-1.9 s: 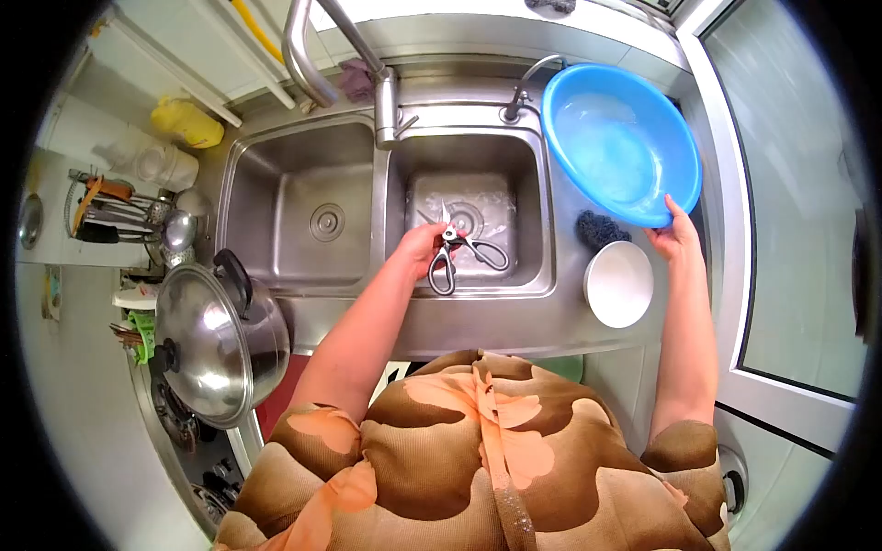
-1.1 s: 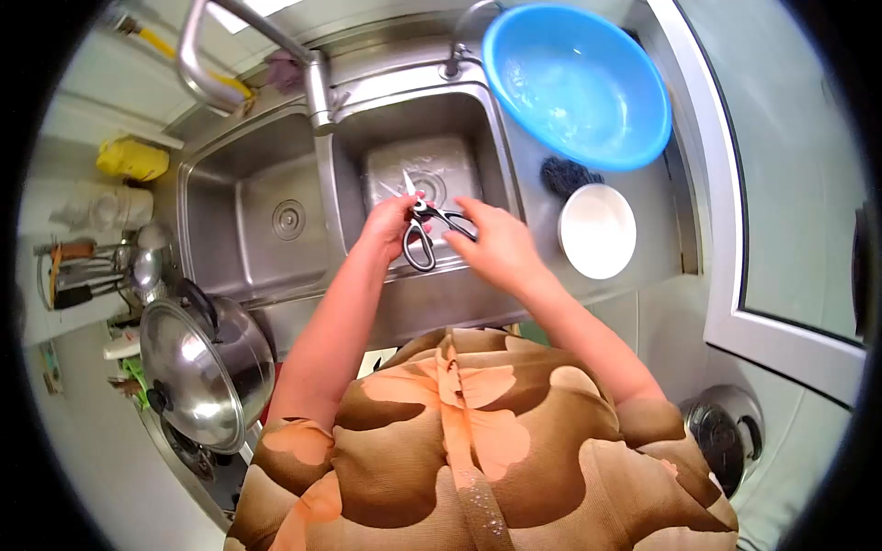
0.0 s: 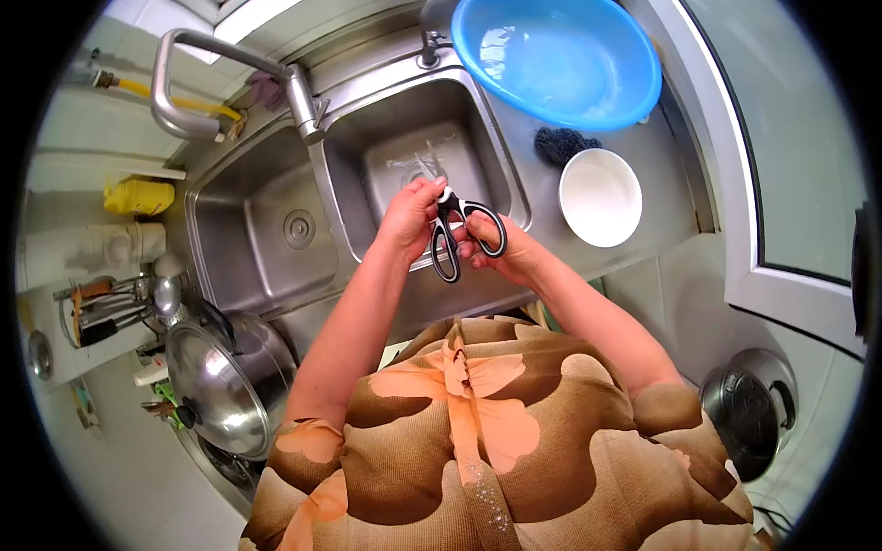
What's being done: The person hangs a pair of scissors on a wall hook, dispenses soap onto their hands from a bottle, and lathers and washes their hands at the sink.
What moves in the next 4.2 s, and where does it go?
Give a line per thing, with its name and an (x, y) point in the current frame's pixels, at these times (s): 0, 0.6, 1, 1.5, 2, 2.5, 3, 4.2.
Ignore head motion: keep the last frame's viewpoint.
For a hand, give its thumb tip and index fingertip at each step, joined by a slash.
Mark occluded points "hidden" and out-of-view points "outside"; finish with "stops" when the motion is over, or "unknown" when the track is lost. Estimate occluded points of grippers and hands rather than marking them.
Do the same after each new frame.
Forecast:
black and white kitchen scissors: (449, 212) (456, 216) (445, 224) (437, 234) (422, 227) (416, 233) (405, 239) (394, 227)
white bowl: (599, 197) (599, 197) (599, 197) (534, 206) (485, 160) (501, 169) (470, 174) (615, 198)
left hand: (442, 178)/(437, 191) (443, 183)/(455, 185) (440, 196)/(453, 196) (433, 207)/(444, 206) (420, 201)/(431, 196) (407, 206)/(414, 208) (409, 200)/(418, 205) (383, 197)/(393, 197)
right hand: (472, 213)/(450, 220) (563, 239)/(536, 243) (608, 223)/(601, 216) (565, 229)/(558, 209) (522, 180)/(517, 153) (528, 196)/(522, 177) (504, 190)/(498, 166) (621, 229)/(613, 222)

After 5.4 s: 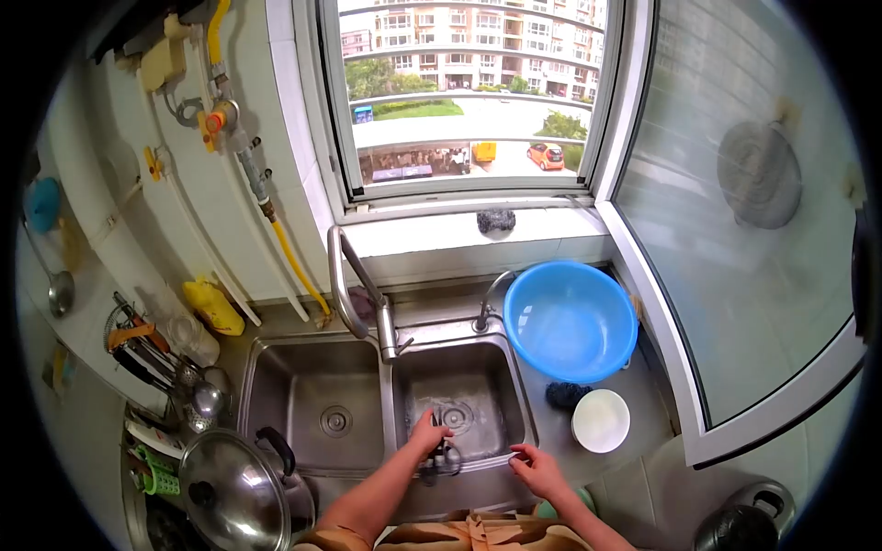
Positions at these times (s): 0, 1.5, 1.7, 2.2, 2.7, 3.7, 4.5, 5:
black and white kitchen scissors: (440, 446) (446, 417) (441, 434) (427, 438) (408, 407) (438, 453) (449, 428) outside
left hand: (444, 429)/(426, 405) (455, 397)/(460, 387) (448, 415)/(435, 383) (437, 421)/(431, 385) (425, 388)/(429, 377) (466, 448)/(450, 407) (473, 421)/(475, 421) outside
right hand: (513, 463)/(513, 452) (548, 496)/(549, 483) (548, 518)/(549, 507) outside outside outside outside outside

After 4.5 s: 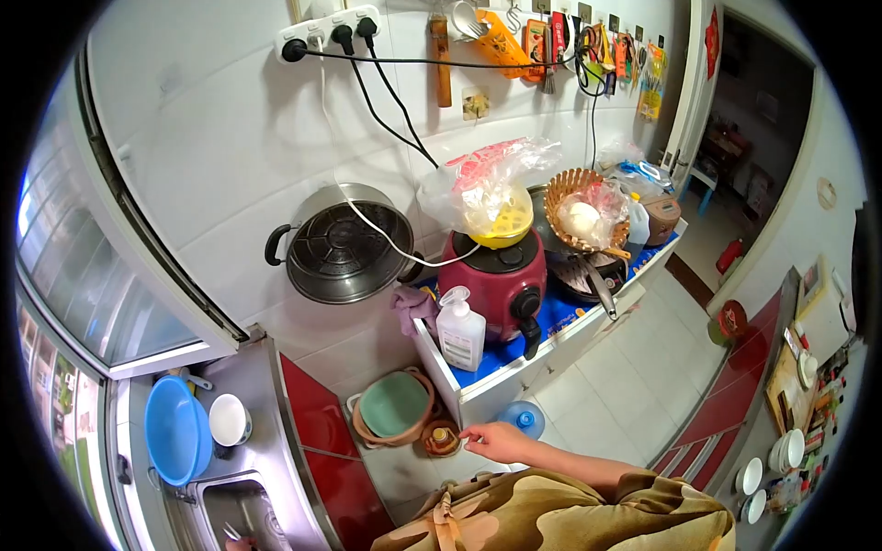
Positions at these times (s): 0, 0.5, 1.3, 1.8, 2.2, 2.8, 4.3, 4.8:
black and white kitchen scissors: (237, 539) (331, 472) (703, 384) (717, 326) (725, 289) (741, 248) (656, 66) (648, 64)
left hand: (224, 523)/(230, 520) (309, 434)/(315, 426) (717, 353)/(716, 362) (714, 300)/(721, 305) (712, 273)/(719, 276) (695, 278)/(699, 287) unknown
right hand: (467, 447)/(465, 438) (503, 440)/(497, 428) (692, 433)/(688, 426) (717, 362)/(714, 357) (731, 298)/(730, 296) (743, 249)/(738, 249) (657, 65)/(655, 70) (650, 64)/(647, 68)

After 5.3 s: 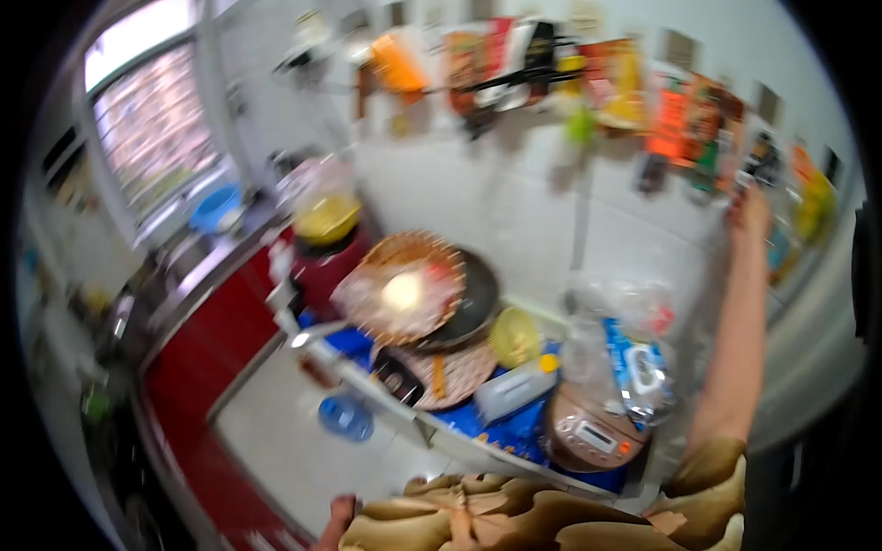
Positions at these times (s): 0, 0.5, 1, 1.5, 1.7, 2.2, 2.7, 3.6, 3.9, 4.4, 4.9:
left hand: (363, 502)/(356, 502) (280, 427)/(297, 427) (191, 400)/(212, 390) (164, 431)/(181, 422) (168, 426)/(182, 419) (167, 398)/(167, 389) (149, 382)/(159, 373) (125, 350)/(131, 340) (133, 298)/(138, 294) (137, 267)/(141, 268) (154, 254)/(160, 252)
right hand: (749, 180)/(742, 183) (437, 319)/(429, 309) (202, 416)/(201, 398) (185, 439)/(182, 435) (173, 422)/(174, 421) (164, 384)/(169, 397) (159, 382)/(154, 385) (126, 340)/(124, 344) (139, 293)/(142, 303) (144, 275)/(143, 278) (154, 257)/(154, 254)

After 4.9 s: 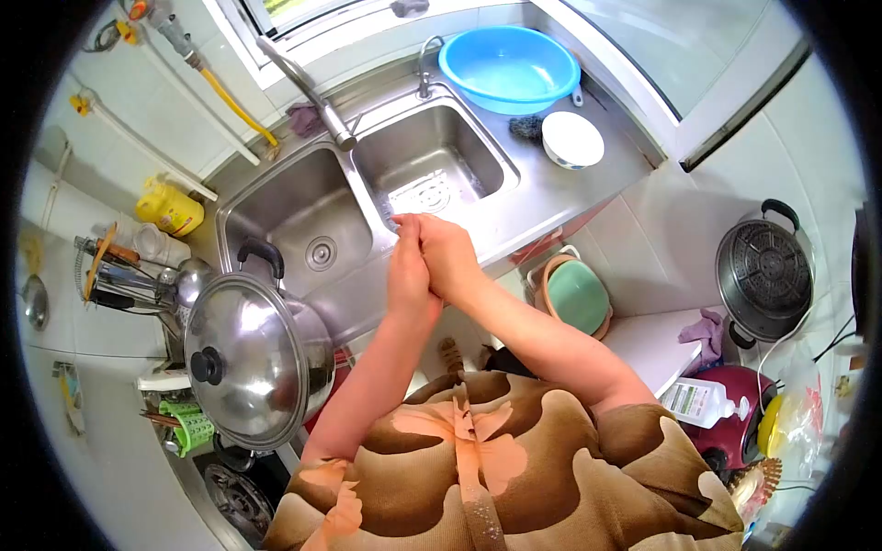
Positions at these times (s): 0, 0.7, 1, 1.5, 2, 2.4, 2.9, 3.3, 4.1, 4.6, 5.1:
left hand: (403, 217)/(427, 213) (466, 125)/(484, 119) (427, 104)/(444, 119) (501, 104)/(515, 109) (533, 85)/(548, 96) (482, 113)/(491, 115) (425, 114)/(438, 121) (384, 137)/(411, 146) (429, 130)/(400, 130) (371, 155)/(383, 162) (381, 203)/(386, 215)
right hand: (404, 231)/(401, 214) (469, 109)/(462, 111) (453, 129)/(439, 124) (509, 115)/(501, 107) (540, 83)/(526, 95) (489, 92)/(471, 98) (460, 112)/(434, 124) (414, 148)/(401, 151) (401, 138)/(399, 144) (395, 171)/(390, 171) (420, 157)/(425, 159)

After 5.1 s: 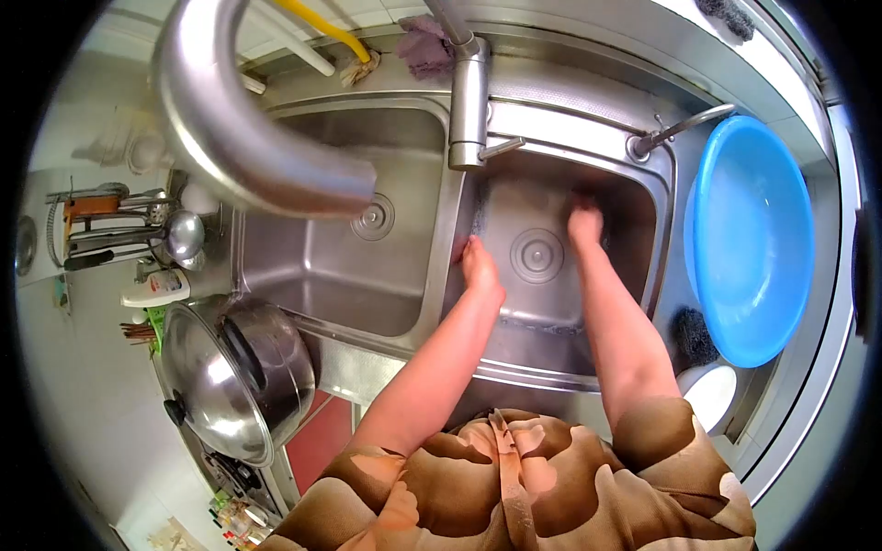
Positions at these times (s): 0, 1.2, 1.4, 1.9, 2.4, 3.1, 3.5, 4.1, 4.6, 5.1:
left hand: (473, 233)/(472, 237) (508, 198)/(542, 216) (520, 203)/(541, 211) (569, 249)/(548, 212) (479, 209)/(496, 212) (512, 221)/(529, 228) (526, 201)/(555, 217) (584, 258)/(561, 215) (501, 214)/(521, 215) (517, 209)/(531, 228)
right hand: (566, 197)/(570, 198) (525, 221)/(510, 230) (527, 205)/(534, 205) (543, 206)/(533, 221) (523, 216)/(505, 217) (597, 205)/(593, 208) (531, 216)/(529, 224) (563, 204)/(564, 223) (541, 215)/(534, 223) (530, 220)/(525, 234)

